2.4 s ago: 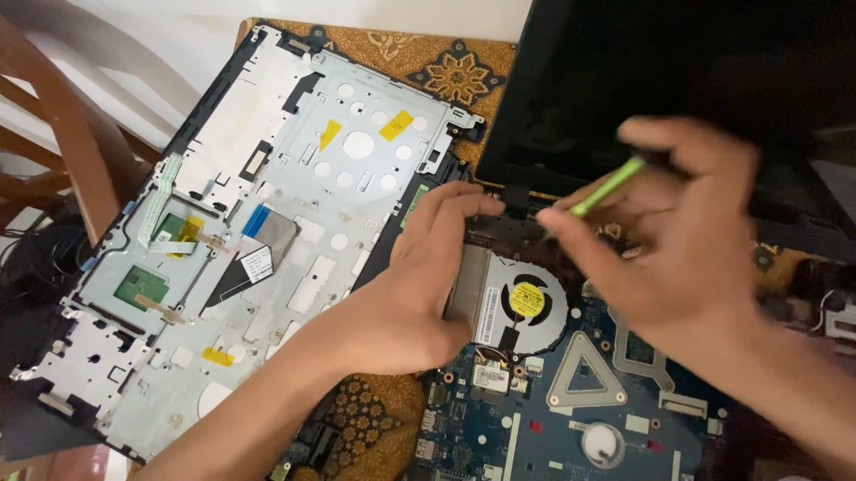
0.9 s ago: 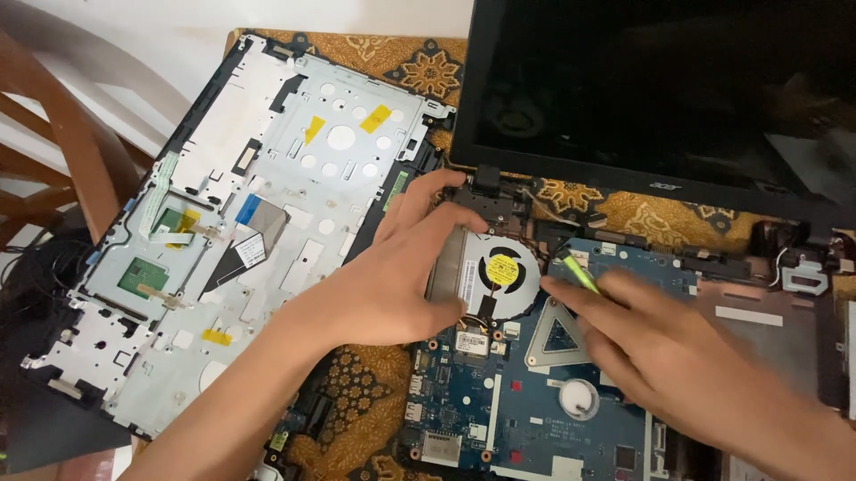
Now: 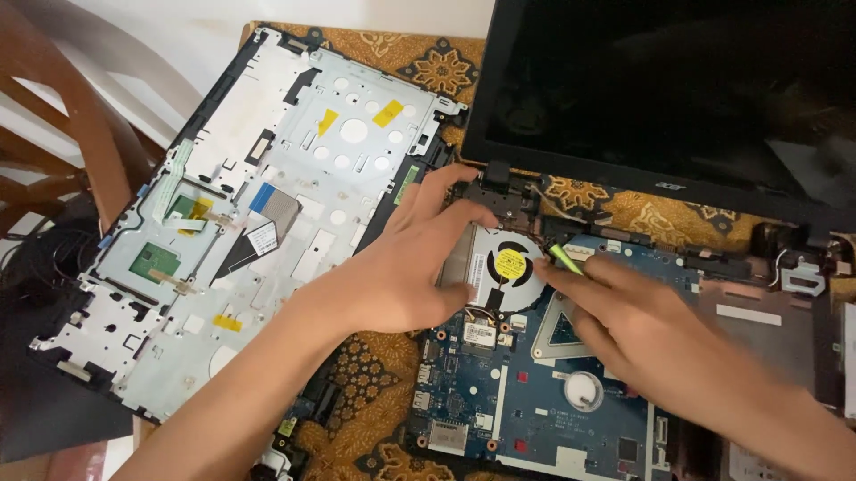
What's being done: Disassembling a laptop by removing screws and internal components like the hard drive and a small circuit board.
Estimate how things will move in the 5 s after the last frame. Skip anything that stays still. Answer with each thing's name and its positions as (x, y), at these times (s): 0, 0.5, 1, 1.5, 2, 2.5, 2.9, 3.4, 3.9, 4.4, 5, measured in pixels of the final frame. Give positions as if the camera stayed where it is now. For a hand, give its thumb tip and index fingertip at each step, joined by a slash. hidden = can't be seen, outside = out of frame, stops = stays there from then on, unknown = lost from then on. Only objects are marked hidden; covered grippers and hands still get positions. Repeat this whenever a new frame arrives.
green precision screwdriver: (567, 262) (707, 268) outside (850, 304) (833, 308) (829, 303) (835, 302) (818, 308) (810, 303) (811, 291) (561, 178)
left hand: (470, 294)/(491, 230) (474, 295)/(489, 231) (536, 307)/(553, 249) (523, 297)/(554, 249) (470, 452)/(476, 396) outside/(487, 397) (519, 377)/(532, 327) (519, 346)/(521, 327) (528, 334)/(521, 305) (538, 360)/(525, 264) (532, 381)/(488, 271)
right hand: (579, 311)/(539, 262) (686, 333)/(650, 269) (808, 328)/(786, 295) (794, 338)/(770, 292) (779, 344)/(756, 302) (785, 334)/(755, 297) (792, 339)/(764, 295) (782, 346)/(753, 300) (773, 338)/(741, 300) (812, 299)/(774, 273) (539, 212)/(559, 138)

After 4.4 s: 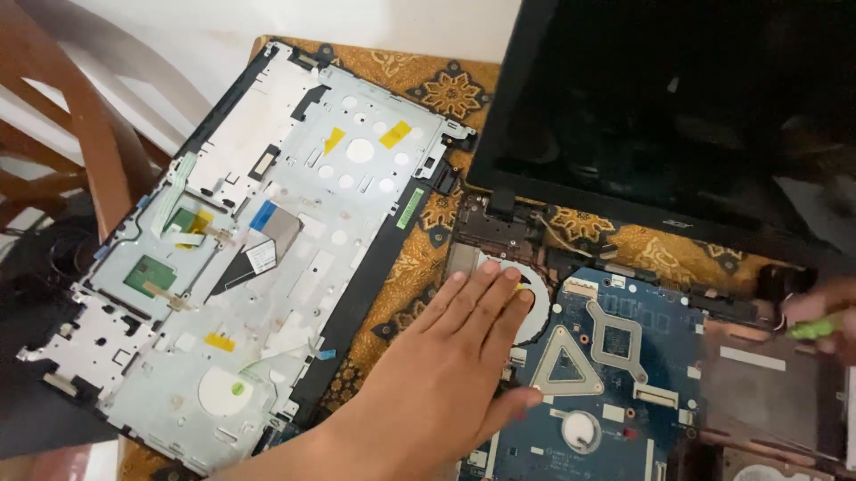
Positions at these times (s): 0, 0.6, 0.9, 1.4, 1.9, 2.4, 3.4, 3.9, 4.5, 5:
green precision screwdriver: (816, 327) (571, 208) (554, 208) (555, 219) (529, 236) (569, 293) (647, 406) (602, 437) (794, 376) (825, 377)
small round white screw dish: (579, 432) (579, 432) (579, 432) (579, 432) (579, 432) (579, 432) (579, 432) (588, 433) (745, 387) (730, 372)
left hand: (539, 392)/(530, 292) (532, 412)/(491, 295) (526, 401)/(490, 295) (517, 389)/(492, 296) (509, 378)/(489, 293) (511, 381)/(490, 295) (514, 385)/(534, 301) (522, 383)/(553, 310) (525, 380)/(557, 312) (518, 374)/(553, 311)
right hand: (817, 336)/(779, 306) (547, 240)/(571, 167) (537, 239)/(552, 171) (540, 248)/(547, 179) (538, 257)/(537, 254) (577, 220)/(573, 260) (616, 470)/(614, 393) (584, 464)/(593, 425) (740, 416)/(741, 365) (752, 433)/(764, 359)

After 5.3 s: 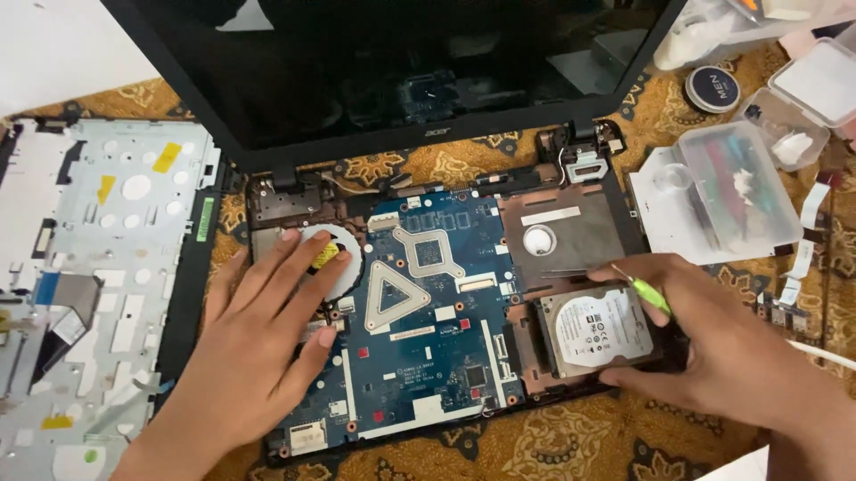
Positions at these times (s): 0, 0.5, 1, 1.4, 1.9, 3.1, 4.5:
green precision screwdriver: (650, 295) (731, 296) (699, 312) (664, 305) (662, 325) (688, 342) (647, 349)
laptop hard drive: (598, 329) (625, 313) (611, 344) (586, 343) (584, 344) (580, 341) (574, 343)
right hand: (610, 381)/(599, 274) (644, 360)/(675, 297) (633, 397)/(623, 296) (602, 391)/(588, 293) (610, 391)/(607, 284) (582, 392)/(649, 332) (606, 380)/(630, 358)

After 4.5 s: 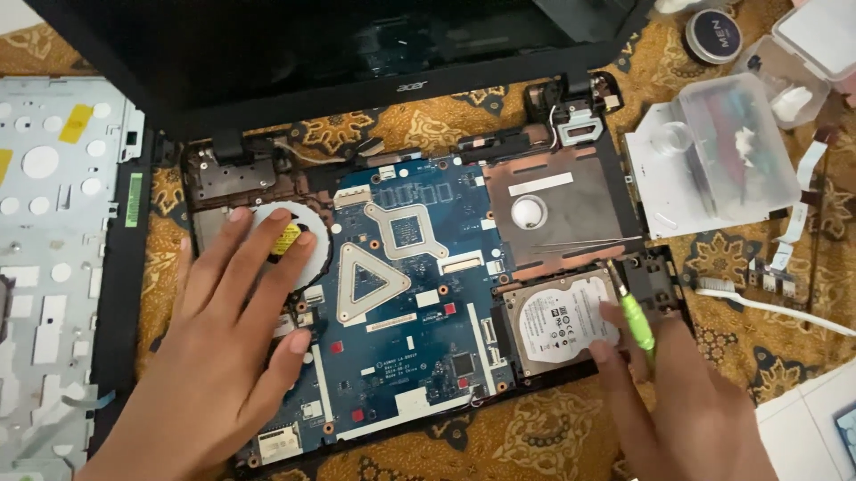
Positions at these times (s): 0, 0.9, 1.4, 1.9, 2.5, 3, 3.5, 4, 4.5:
green precision screwdriver: (637, 322) (678, 392) (708, 310) (595, 185) (594, 185) (608, 195) stops
small USB circuit board with ribbon cable: (770, 278) (770, 278) (770, 278) (770, 278) (770, 278) (770, 278) (775, 278) (826, 277) hidden
left hand: (306, 325)/(314, 244) (298, 324)/(310, 248) (339, 342)/(324, 250) (437, 400)/(427, 294) (406, 354)/(401, 290) (403, 367)/(395, 290) (416, 371)/(407, 295) (427, 418)/(425, 300) (432, 404)/(420, 290)
right hand: (597, 357)/(620, 332) (710, 397)/(635, 344) (720, 313)/(687, 288) (614, 202)/(629, 209) (618, 212)/(632, 210) (786, 270)/(833, 257) (749, 274)/(828, 250) (801, 280)/outside (844, 335)/outside

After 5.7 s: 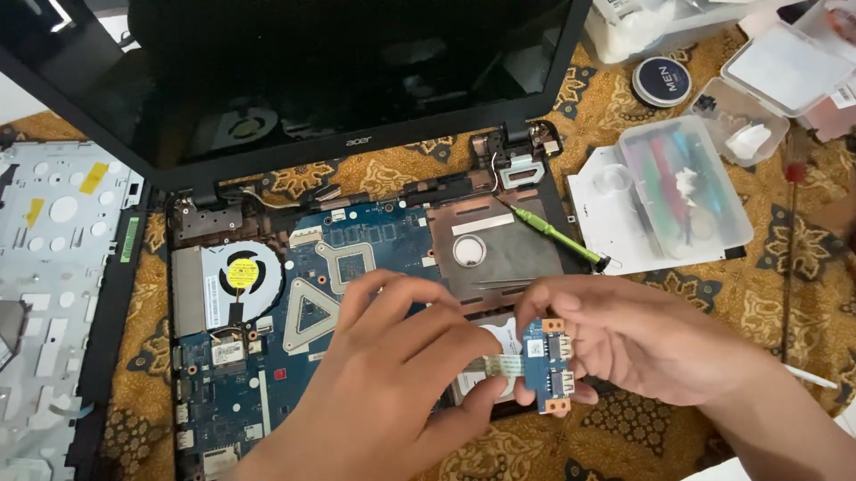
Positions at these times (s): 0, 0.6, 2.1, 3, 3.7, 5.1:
small USB circuit board with ribbon cable: (550, 365) (600, 324) (659, 295) (662, 303) stops
left hand: (503, 379)/(495, 356) (557, 357)/(544, 353) (598, 353)/(587, 346) (588, 350)/(590, 328) (605, 370)/(579, 310) (594, 362)/(588, 301)
right hand: (554, 302)/(518, 336) (605, 349)/(578, 345) (619, 384)/(635, 348) (617, 375)/(629, 358) (623, 376)/(629, 357) (629, 379)/(625, 355)

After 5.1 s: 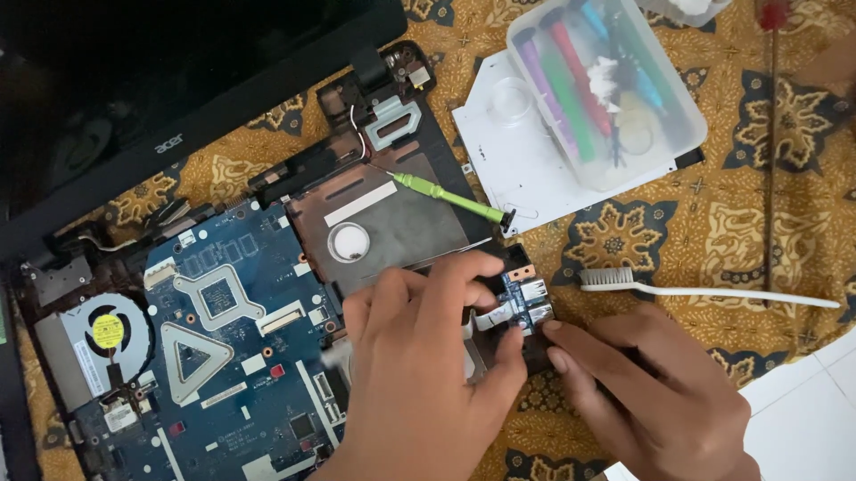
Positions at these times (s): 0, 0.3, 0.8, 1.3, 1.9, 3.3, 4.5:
left hand: (518, 342)/(499, 270) (506, 311)/(506, 268) (504, 312)/(495, 275) (506, 313)/(494, 274) (505, 300)/(497, 261) (525, 341)/(513, 279) (524, 328)/(508, 263)

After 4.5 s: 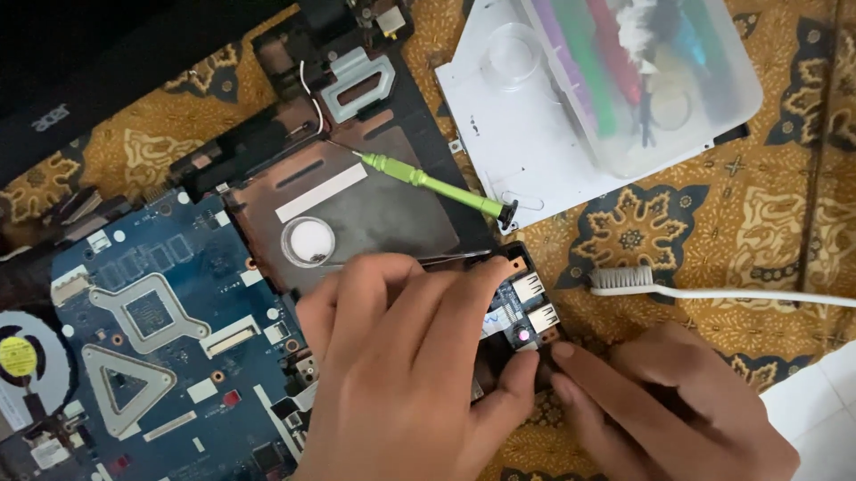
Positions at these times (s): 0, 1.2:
right hand: (556, 377)/(560, 351) (589, 392)/(589, 356)

